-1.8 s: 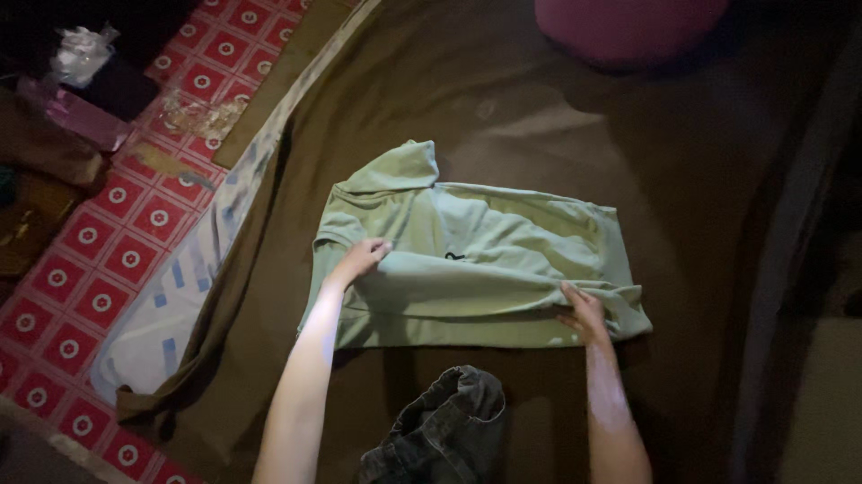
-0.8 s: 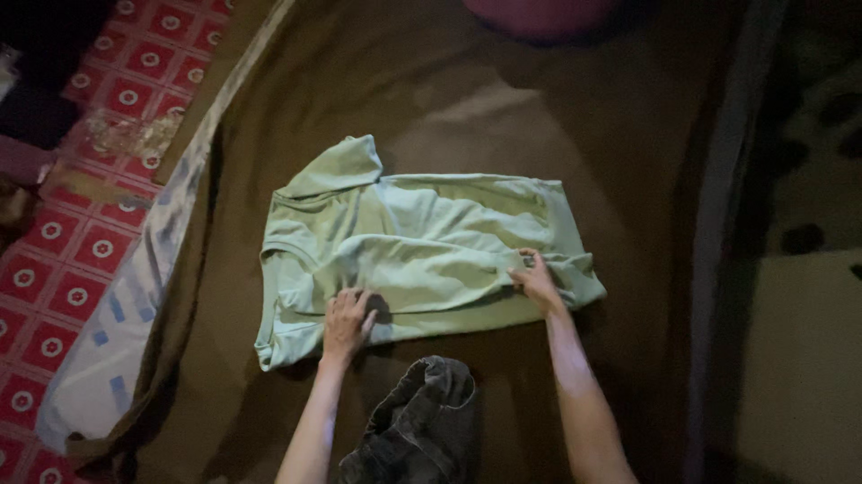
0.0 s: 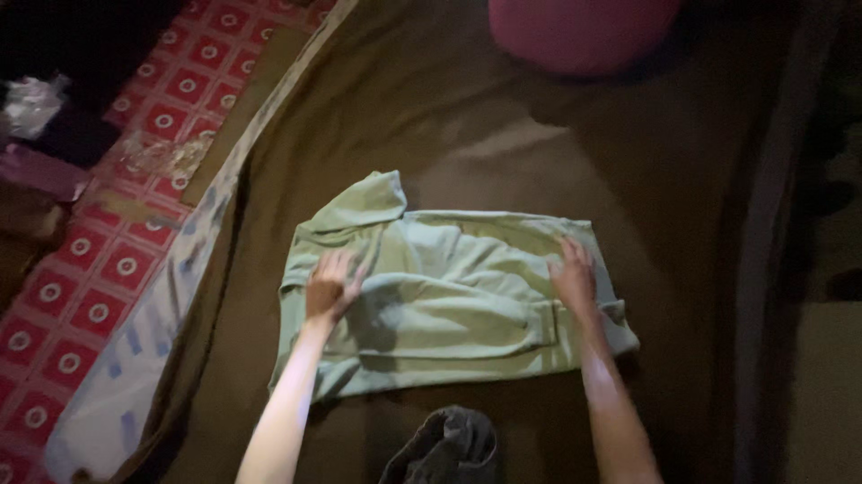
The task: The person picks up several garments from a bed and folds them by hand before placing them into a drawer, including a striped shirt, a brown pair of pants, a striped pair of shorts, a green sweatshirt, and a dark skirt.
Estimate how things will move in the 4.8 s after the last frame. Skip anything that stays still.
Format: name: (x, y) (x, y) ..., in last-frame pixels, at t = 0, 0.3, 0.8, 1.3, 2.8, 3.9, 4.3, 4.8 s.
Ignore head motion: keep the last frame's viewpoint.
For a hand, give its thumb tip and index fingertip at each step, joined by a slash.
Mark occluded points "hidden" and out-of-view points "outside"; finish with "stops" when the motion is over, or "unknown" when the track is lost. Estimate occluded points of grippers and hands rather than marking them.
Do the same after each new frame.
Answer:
light green sweatshirt: (451, 298) (452, 294) (450, 290) (443, 329) (444, 317) (411, 323) (395, 317) (368, 318)
left hand: (364, 270)/(356, 254) (417, 195)/(401, 149) (274, 201)/(287, 192) (268, 304)/(282, 298) (347, 336)/(330, 311) (466, 340)/(469, 329) (400, 313)/(402, 311) (380, 336)/(372, 314)
right hand: (550, 263)/(558, 240) (533, 222)/(526, 203) (577, 262)/(574, 250) (599, 304)/(614, 283) (543, 296)/(532, 286) (511, 308)/(509, 281) (444, 324)/(450, 288) (427, 320)/(432, 299)

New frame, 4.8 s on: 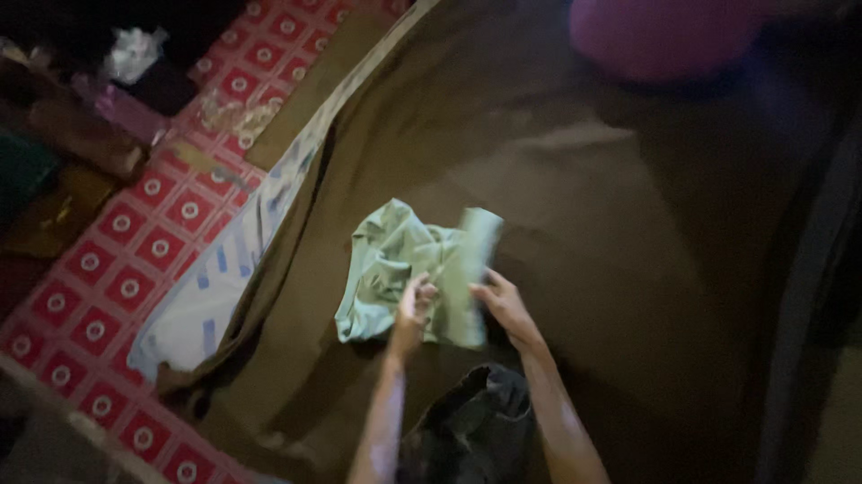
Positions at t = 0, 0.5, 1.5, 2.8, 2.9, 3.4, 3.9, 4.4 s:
light green sweatshirt: (418, 278) (383, 284) (301, 399) outside outside outside outside outside
left hand: (430, 294)/(421, 276) (350, 309)/(333, 294) (283, 403)/(312, 372) outside outside outside outside outside
right hand: (473, 287)/(476, 271) (386, 314)/(385, 274) (232, 458)/(223, 397) outside outside outside outside outside

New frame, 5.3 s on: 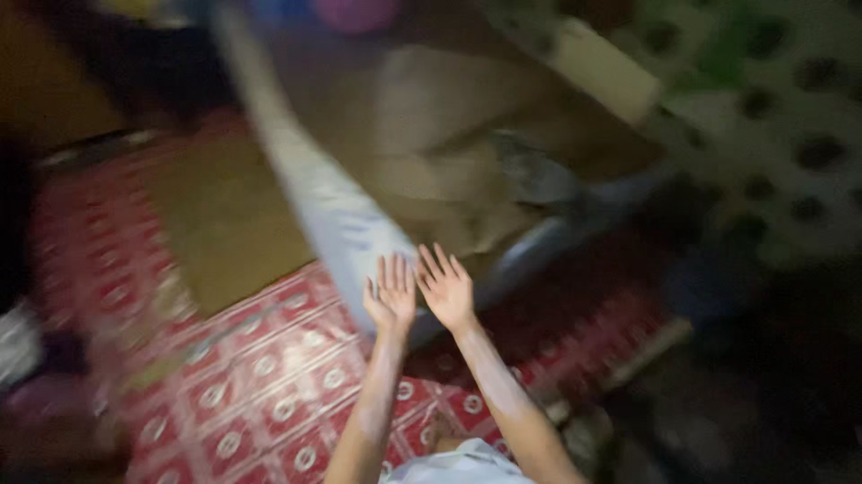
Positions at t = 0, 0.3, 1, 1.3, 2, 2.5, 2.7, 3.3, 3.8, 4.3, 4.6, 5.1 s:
dark gray denim skirt: (536, 175) (536, 175) (543, 211) (523, 213) (455, 206) (447, 210) (451, 206) (454, 213) (444, 205) (441, 205) (439, 204) (440, 212)
left hand: (366, 278)/(381, 256) (495, 194)/(509, 180) (560, 181)/(552, 196) (505, 158)/(495, 150) (542, 133)/(532, 137) (523, 145)/(510, 166) (506, 139)/(502, 150) (560, 120)/(528, 138) (475, 168)/(476, 168) (439, 187)/(426, 189) (455, 136)/(434, 127) (439, 161)/(423, 181)
right hand: (454, 261)/(436, 247) (588, 204)/(573, 188) (560, 131)/(558, 127) (530, 121)/(519, 101) (467, 100)/(467, 107) (457, 98)/(456, 106) (458, 95)/(453, 97) (466, 104)/(457, 98) (423, 94)/(419, 106) (421, 148)/(404, 133) (454, 147)/(442, 130) (456, 138)/(449, 154)

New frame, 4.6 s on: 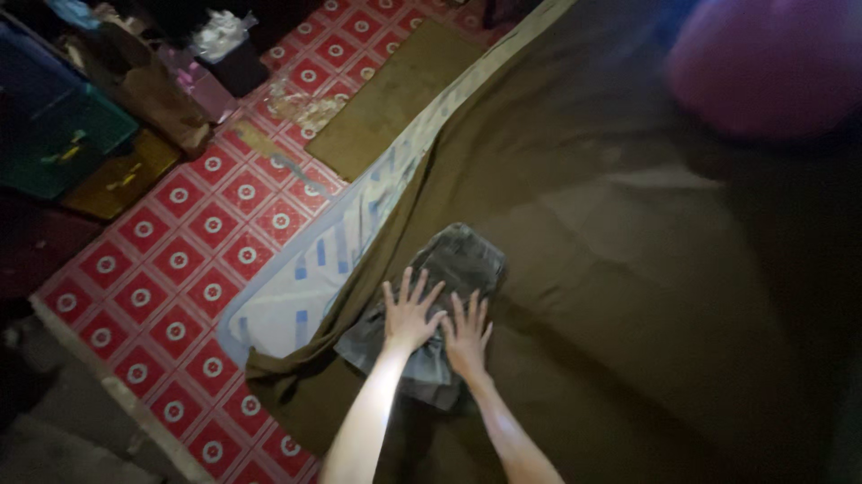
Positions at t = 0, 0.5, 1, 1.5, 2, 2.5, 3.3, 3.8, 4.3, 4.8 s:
dark gray denim skirt: (428, 312) (428, 319) (414, 341) (417, 338) (415, 351) (308, 400) outside outside outside outside
left hand: (451, 313)/(447, 279) (412, 305)/(397, 290) (388, 290)/(387, 274) (408, 343)/(408, 305) (389, 345)/(385, 330) (239, 437)/(249, 382) outside outside outside outside
right hand: (446, 316)/(464, 288) (463, 313)/(450, 309) (466, 364)/(446, 365) (451, 364)/(447, 369) (437, 365)/(447, 351) (361, 411)/(385, 364) outside outside outside outside

